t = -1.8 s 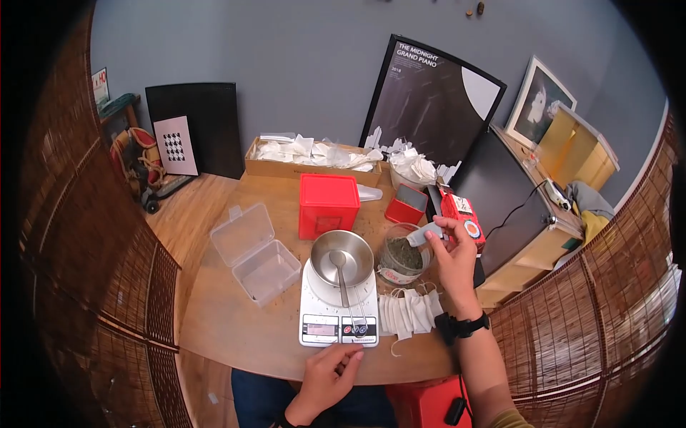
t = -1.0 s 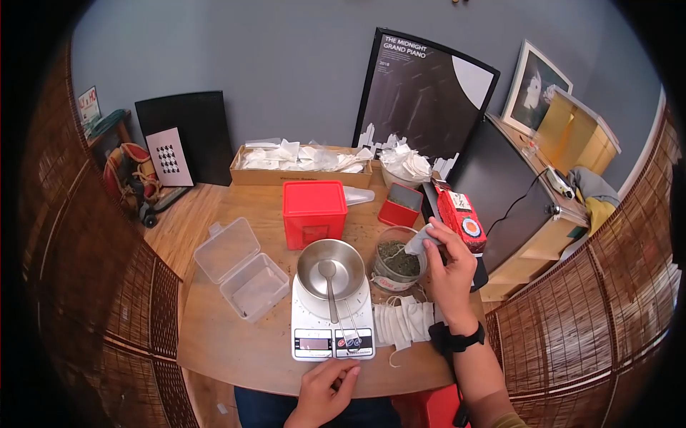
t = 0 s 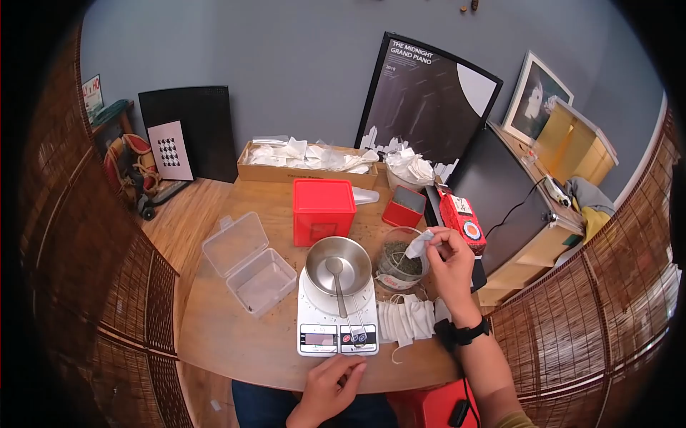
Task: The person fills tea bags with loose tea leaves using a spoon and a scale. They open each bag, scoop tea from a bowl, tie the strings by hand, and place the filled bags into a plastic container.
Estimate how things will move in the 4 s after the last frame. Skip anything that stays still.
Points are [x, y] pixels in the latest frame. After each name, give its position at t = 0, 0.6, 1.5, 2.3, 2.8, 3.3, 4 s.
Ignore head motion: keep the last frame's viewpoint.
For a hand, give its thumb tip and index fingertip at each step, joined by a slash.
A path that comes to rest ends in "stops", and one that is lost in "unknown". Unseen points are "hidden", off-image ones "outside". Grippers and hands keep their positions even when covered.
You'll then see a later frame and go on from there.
white drawstring tea bag: [419, 245] [420, 239] [421, 244] [466, 274] [443, 313] stops
clear round jar of tea leaves: [402, 259] [402, 259] [402, 259] [402, 259] [402, 259] [402, 259] [413, 250]
right hand: [429, 245]/[432, 241] [429, 241]/[430, 236] [436, 241]/[435, 236] [480, 278]/[486, 275] [445, 332]/[446, 323] [453, 309]/[458, 294] [415, 268]/[437, 268]

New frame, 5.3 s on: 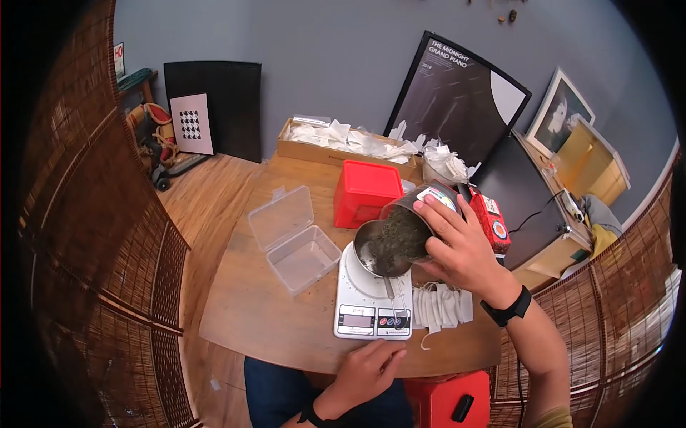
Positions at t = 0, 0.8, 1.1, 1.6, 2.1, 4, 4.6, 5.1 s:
right hand: [426, 263]/[437, 250] [430, 250]/[435, 248] [431, 249]/[436, 249] [431, 249]/[439, 249] [428, 247]/[436, 248] [420, 260]/[427, 216] [423, 258]/[432, 214] [431, 262]/[441, 220]

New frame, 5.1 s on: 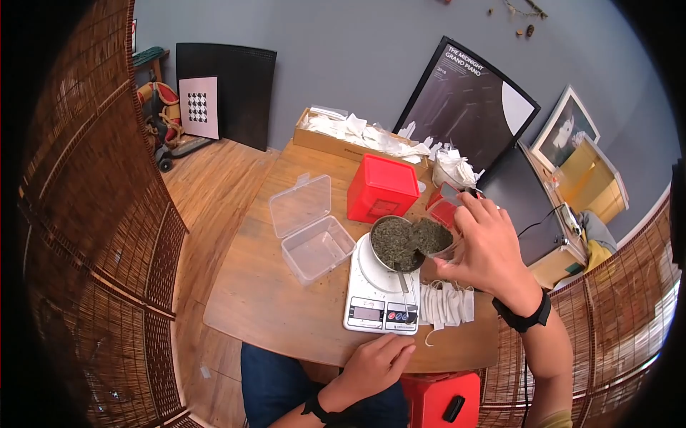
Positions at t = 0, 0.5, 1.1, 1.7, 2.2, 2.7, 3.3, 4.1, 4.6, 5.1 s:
white drawstring tea bag: [467, 306] [467, 306] [467, 306] [467, 306] [468, 306] [484, 316] [399, 361] [338, 356] [394, 361] [415, 326]
clear round jar of tea leaves: [443, 228] [445, 229] [460, 235] [445, 237] stops
left hand: [411, 349]/[410, 341] [410, 349]/[410, 341] [412, 348]/[412, 342] [412, 347]/[412, 343] [412, 352]/[414, 346] [412, 350]/[414, 344] [384, 354]/[386, 339] [312, 354]/[304, 319] [373, 360]/[384, 349] [407, 330]/[407, 322]
right hand: [446, 259]/[460, 219] [447, 261]/[464, 223] [461, 249]/[487, 250] [463, 255]/[476, 245] [471, 321]/[473, 317] [495, 325]/[494, 318] [422, 354]/[406, 348] [353, 351]/[344, 347] [416, 353]/[416, 342] [421, 346]/[439, 331]

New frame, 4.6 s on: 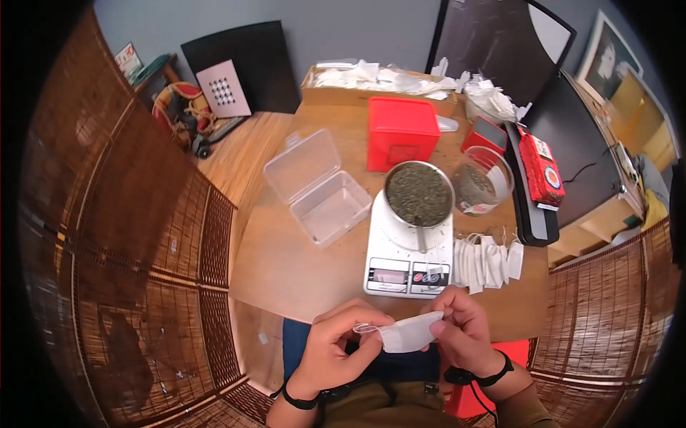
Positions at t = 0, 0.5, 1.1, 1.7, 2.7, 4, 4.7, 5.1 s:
white drawstring tea bag: [408, 334] [435, 294] [392, 222] [364, 228] [392, 188] [399, 177] [407, 195] [410, 194]
metal spoon: [420, 231] [420, 231] [420, 231] [430, 229] [495, 197] [474, 197] [481, 201] [475, 211]
left hand: [379, 334]/[389, 322] [416, 303]/[415, 292] [369, 233]/[373, 234] [334, 236]/[338, 235] [372, 179]/[371, 180] [394, 165]/[390, 170] [406, 168]/[403, 171] [403, 167]/[403, 166]
right hand: [431, 328]/[433, 314] [434, 322]/[453, 306] [482, 252]/[483, 233] [435, 241]/[432, 222] [507, 202]/[508, 192] [494, 205]/[491, 198] [504, 202]/[499, 199] [517, 205]/[508, 209]

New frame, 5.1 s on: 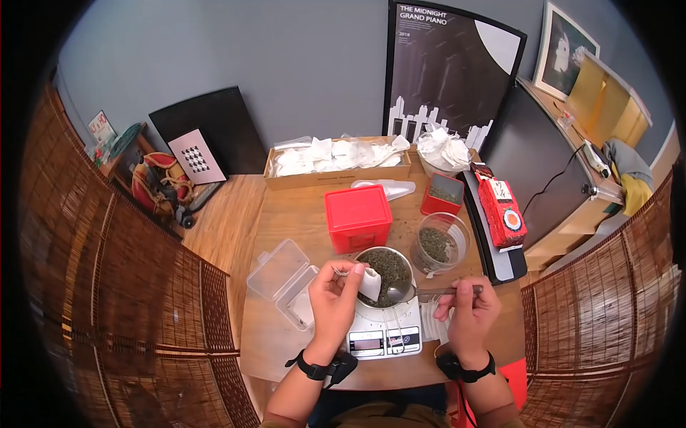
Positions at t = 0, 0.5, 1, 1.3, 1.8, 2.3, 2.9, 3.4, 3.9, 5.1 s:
metal spoon: [427, 291] [417, 288] [418, 288] [417, 289] [415, 290] [421, 277] [429, 272] [427, 262] [419, 255] [420, 273]
left hand: [358, 267]/[358, 266] [363, 273]/[364, 274] [386, 299]/[344, 248] [380, 297]/[356, 255] [376, 296]/[368, 261] [375, 294]/[362, 262] [379, 295]/[366, 265] stops
right hand: [462, 284]/[456, 286] [448, 280]/[439, 280] [450, 280]/[440, 282] unknown

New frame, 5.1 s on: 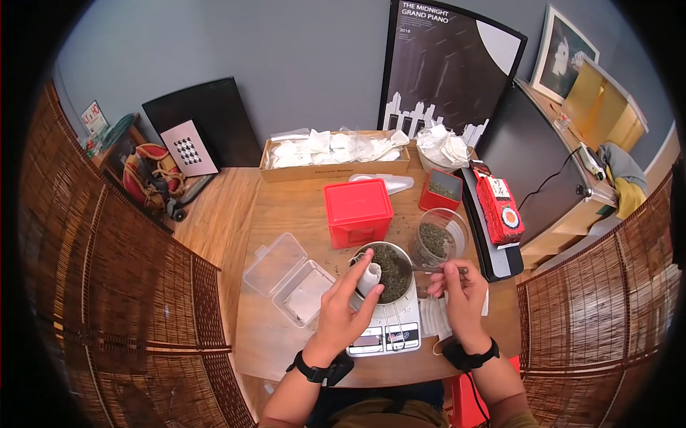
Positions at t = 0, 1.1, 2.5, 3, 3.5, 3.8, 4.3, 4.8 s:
metal spoon: [422, 269] [423, 263] [433, 258] [421, 260] [419, 268] [419, 266] [432, 262] [427, 254]
right hand: [445, 267]/[439, 266] [451, 261]/[444, 259] [468, 244]/[456, 250] [449, 255]/[443, 254] [436, 266]/[434, 263] [439, 267]/[434, 264] [460, 249]/[451, 255] [457, 242]/[446, 247]

